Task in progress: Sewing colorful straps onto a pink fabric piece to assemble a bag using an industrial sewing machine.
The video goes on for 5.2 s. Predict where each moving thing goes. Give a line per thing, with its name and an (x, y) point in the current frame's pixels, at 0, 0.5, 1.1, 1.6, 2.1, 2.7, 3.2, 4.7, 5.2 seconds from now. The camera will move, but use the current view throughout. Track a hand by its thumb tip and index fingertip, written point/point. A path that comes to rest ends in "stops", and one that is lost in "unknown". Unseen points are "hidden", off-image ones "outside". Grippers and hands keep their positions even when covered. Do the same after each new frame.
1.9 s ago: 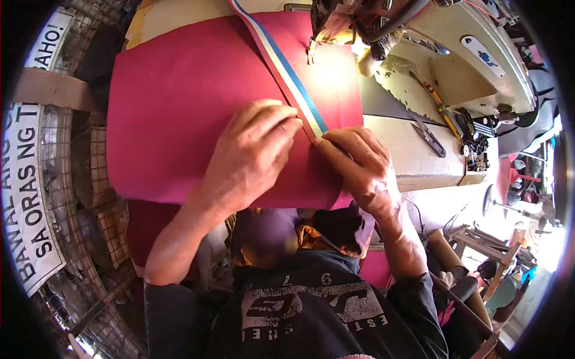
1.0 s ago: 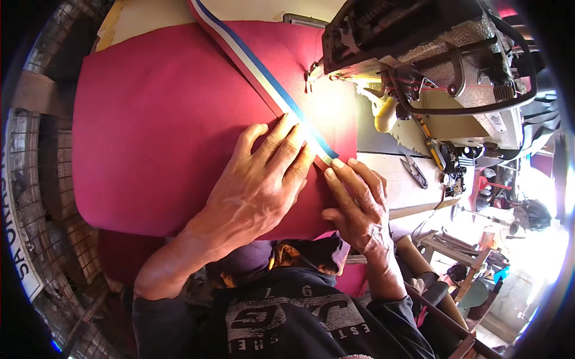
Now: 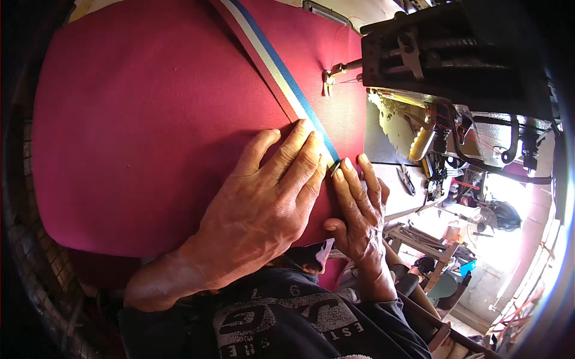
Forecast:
pink fabric piece: (198, 121) (198, 121) (198, 121) (204, 121) (205, 130) (206, 138) (206, 138) (232, 163) (228, 143)
red, white and blue striped strap: (270, 65) (270, 65) (256, 41) (266, 39) (271, 26) (316, 49) (348, 260) (396, 151) (398, 151)
right hand: (315, 223)/(333, 173) (314, 222)/(330, 170) (333, 202)/(354, 163) (321, 201)/(330, 170) (343, 182)/(335, 160) (347, 194)/(342, 174) (346, 297)/(345, 282) (334, 147)/(331, 120) (326, 145)/(329, 123)

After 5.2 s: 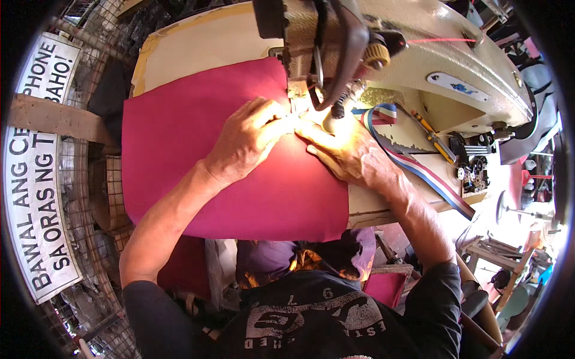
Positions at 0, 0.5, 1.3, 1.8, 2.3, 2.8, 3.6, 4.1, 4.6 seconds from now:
pink fabric piece: (235, 157) (222, 139) (228, 131) stops
red, white and blue striped strap: (382, 139) (411, 159) (403, 150) (403, 147) (404, 148) (406, 150) (405, 151) hidden hidden
left hand: (284, 132)/(290, 125) (286, 137)/(294, 123) (279, 146)/(283, 132) (279, 136)/(282, 122) (280, 130)/(285, 114) (281, 132)/(286, 118) (283, 128)/(285, 115) (277, 134)/(286, 119) (278, 131)/(287, 117)
right hand: (312, 149)/(307, 132) (315, 138)/(317, 132) (314, 146)/(316, 137) (313, 147)/(316, 136) (312, 148)/(313, 135) (311, 151)/(311, 136) (315, 152)/(314, 134) (346, 145)/(347, 130) (345, 144)/(348, 135)

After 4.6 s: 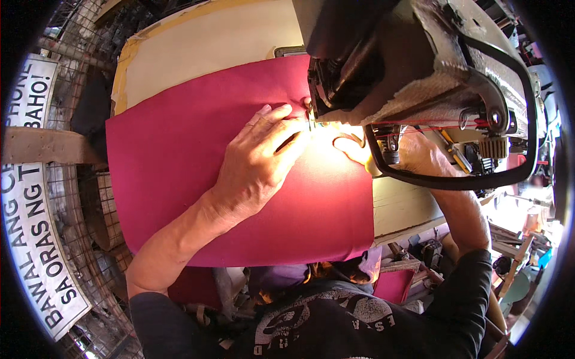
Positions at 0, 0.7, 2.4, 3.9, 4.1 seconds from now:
pink fabric piece: (235, 157) (238, 158) (240, 159) (240, 174) (240, 173)
red, white and blue striped strap: hidden (423, 140) (435, 145) (433, 141) (433, 139)
left hand: (293, 152)/(304, 136) (290, 150)/(304, 136) (290, 147)/(302, 133) (272, 136)/(307, 134) (260, 132)/(302, 131)
right hand: (365, 159)/(366, 147) (348, 153)/(347, 150) (449, 165)/(467, 136) (320, 176)/(314, 144) (307, 181)/(306, 144)

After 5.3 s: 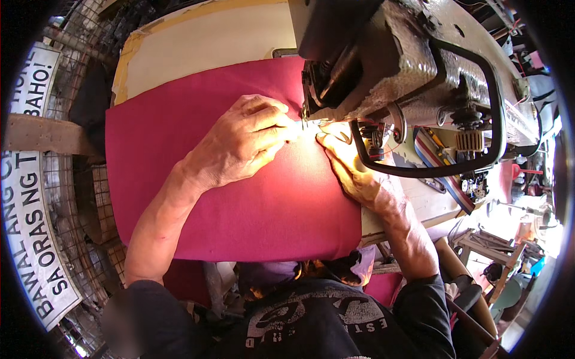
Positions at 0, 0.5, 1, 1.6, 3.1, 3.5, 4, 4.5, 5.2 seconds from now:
left hand: (279, 143)/(293, 135) (287, 148)/(293, 138) (290, 149)/(294, 137) (288, 149)/(296, 138) (267, 153)/(294, 136) (267, 156)/(293, 137) (269, 152)/(293, 128) (270, 147)/(294, 127) (267, 147)/(295, 123)
right hand: (341, 166)/(341, 162) (331, 158)/(337, 158) (326, 156)/(331, 154) (328, 160)/(329, 151) (312, 177)/(315, 139) (319, 176)/(320, 140) (320, 164)/(322, 136) unknown

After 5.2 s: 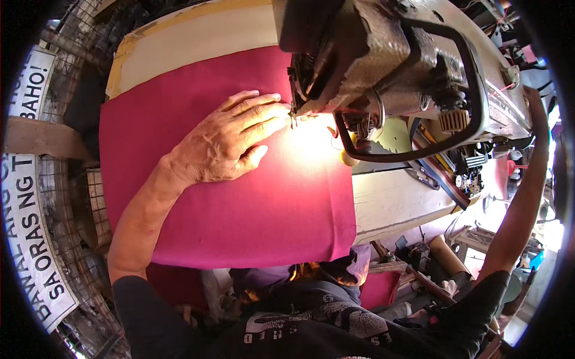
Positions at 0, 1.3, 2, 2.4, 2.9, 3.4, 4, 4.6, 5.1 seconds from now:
pink fabric piece: (229, 160) (227, 159) (257, 192) (336, 198) (324, 186) (318, 183) (317, 181) (312, 177) (313, 173)
red, white and blue striped strap: (419, 148) (416, 147) (417, 134) (282, 107) (283, 105) (283, 109) (284, 109) (283, 97) (283, 99)
left hand: (258, 146)/(284, 121) (261, 143)/(285, 119) (269, 148)/(287, 119) (306, 160)/(298, 131) (290, 162)/(294, 142) (274, 159)/(276, 128) (271, 139)/(281, 126) (280, 155)/(292, 139) (278, 176)/(289, 137)
right hand: (526, 95)/(524, 78) (518, 140)/(531, 135) (333, 273)/(324, 242) (427, 164)/(454, 131) (319, 159)/(310, 138) (308, 163)/(302, 135) (308, 163)/(302, 137) (308, 164)/(304, 139) (311, 171)/(305, 137)

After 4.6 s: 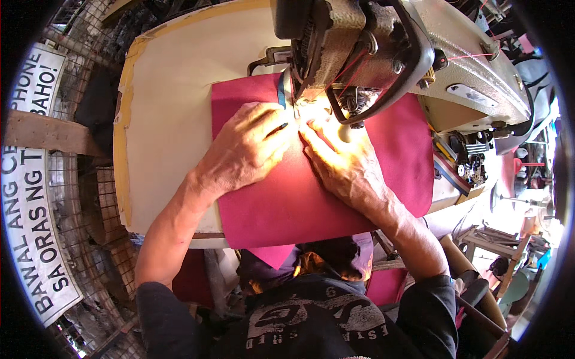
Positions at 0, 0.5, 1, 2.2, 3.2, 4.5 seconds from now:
pink fabric piece: (314, 163) (315, 160) (320, 159) (317, 157) (324, 161) (337, 131)
red, white and blue striped strap: (286, 90) (285, 92) (284, 87) (285, 76) (293, 79) hidden
left hand: (283, 143)/(294, 128) (282, 164)/(292, 126) (283, 155)/(293, 116) (284, 146)/(289, 107) (296, 60)/(304, 44) (284, 143)/(294, 125)
right hand: (311, 152)/(306, 128) (313, 158)/(306, 126) (528, 126)/(525, 102) (515, 133)/(514, 125) (365, 236)/(354, 214) (335, 146)/(322, 129)

